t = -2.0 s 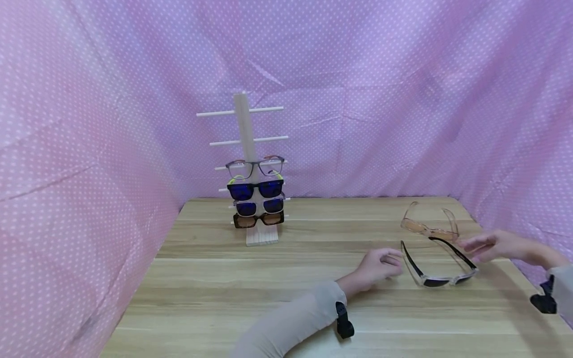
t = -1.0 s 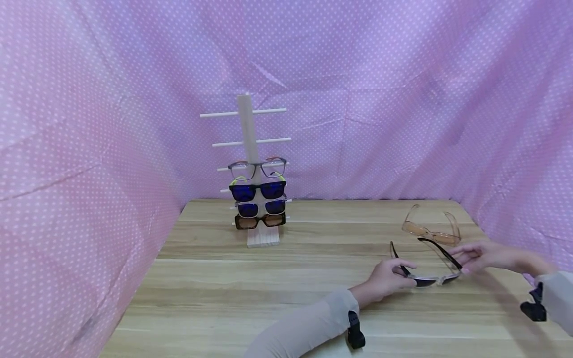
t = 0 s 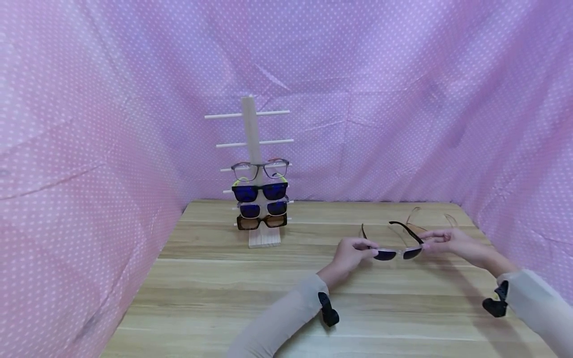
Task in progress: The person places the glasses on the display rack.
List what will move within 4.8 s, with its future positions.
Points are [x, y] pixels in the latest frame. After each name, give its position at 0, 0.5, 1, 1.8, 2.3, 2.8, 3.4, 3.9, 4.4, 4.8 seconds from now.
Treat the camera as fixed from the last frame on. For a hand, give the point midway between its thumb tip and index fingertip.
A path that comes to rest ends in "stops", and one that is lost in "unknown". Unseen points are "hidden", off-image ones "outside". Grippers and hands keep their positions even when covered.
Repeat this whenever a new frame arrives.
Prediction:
clear-framed sunglasses with blue lenses and black arms: [398, 254] [378, 228] [360, 211] [350, 196] [345, 191] [336, 188] [323, 187] [305, 187] [285, 184] [274, 183]
left hand: [379, 252] [356, 225] [337, 204] [322, 191] [314, 185] [301, 181] [284, 181] [264, 181] [241, 180] [229, 178]
right hand: [426, 243] [404, 221] [387, 206] [379, 188] [376, 185] [371, 182] [363, 179] [343, 179] [323, 174] [312, 170]

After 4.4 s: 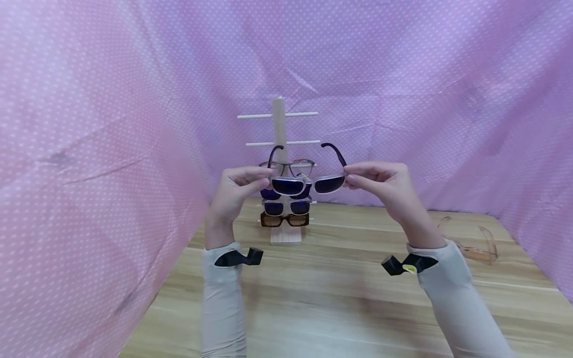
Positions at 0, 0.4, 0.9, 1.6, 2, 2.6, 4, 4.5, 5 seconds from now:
clear-framed sunglasses with blue lenses and black arms: [309, 184] [297, 182] [289, 179] [284, 174] [282, 167] [285, 162] [279, 150] stops
left hand: [267, 177] [256, 175] [248, 172] [243, 166] [243, 159] [247, 153] [245, 142] stops
right hand: [347, 176] [336, 172] [328, 169] [321, 164] [317, 158] [316, 152] [308, 140] stops

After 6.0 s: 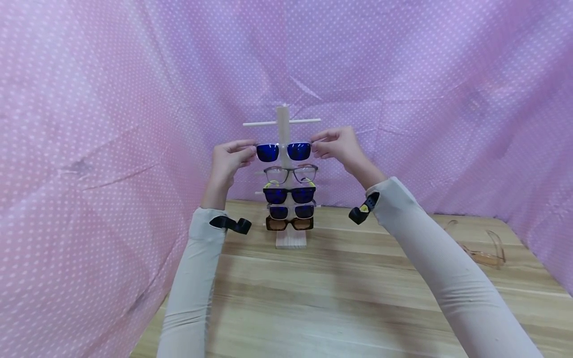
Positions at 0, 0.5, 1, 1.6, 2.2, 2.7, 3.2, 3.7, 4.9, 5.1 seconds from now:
translucent peach-tinted glasses: [477, 256] [477, 256] [477, 256] [477, 256] [477, 256] [477, 256] [477, 256] [477, 256] [464, 243] [458, 244]
left hand: [251, 145] [251, 144] [250, 144] [279, 147] [371, 184] [401, 218] [416, 231] [430, 235] [426, 236] [425, 237]
right hand: [311, 142] [311, 142] [316, 143] [354, 156] [423, 183] [470, 211] [497, 231] [505, 247] [487, 259] [482, 259]

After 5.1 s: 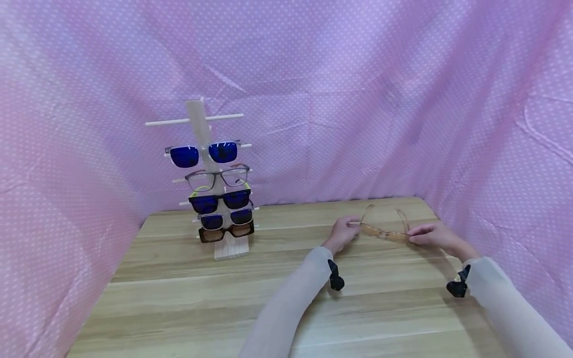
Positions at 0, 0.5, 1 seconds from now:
translucent peach-tinted glasses: [384, 234] [366, 238] hidden
right hand: [409, 240] [396, 239] unknown

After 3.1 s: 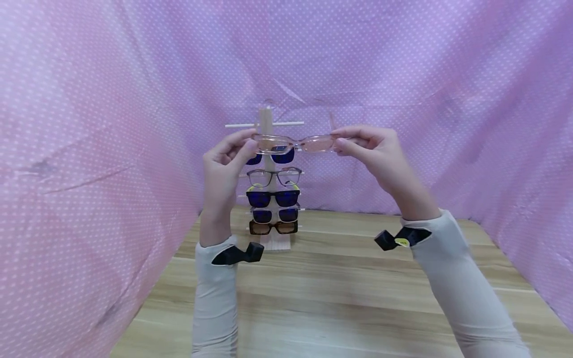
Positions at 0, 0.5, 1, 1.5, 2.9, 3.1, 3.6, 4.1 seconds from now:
translucent peach-tinted glasses: [296, 144] [257, 136] [255, 133] [263, 130] [266, 124] stops
left hand: [252, 137] [212, 124] [212, 121] [224, 121] [228, 114] stops
right hand: [333, 139] [292, 130] [286, 127] [293, 120] [295, 115] stops

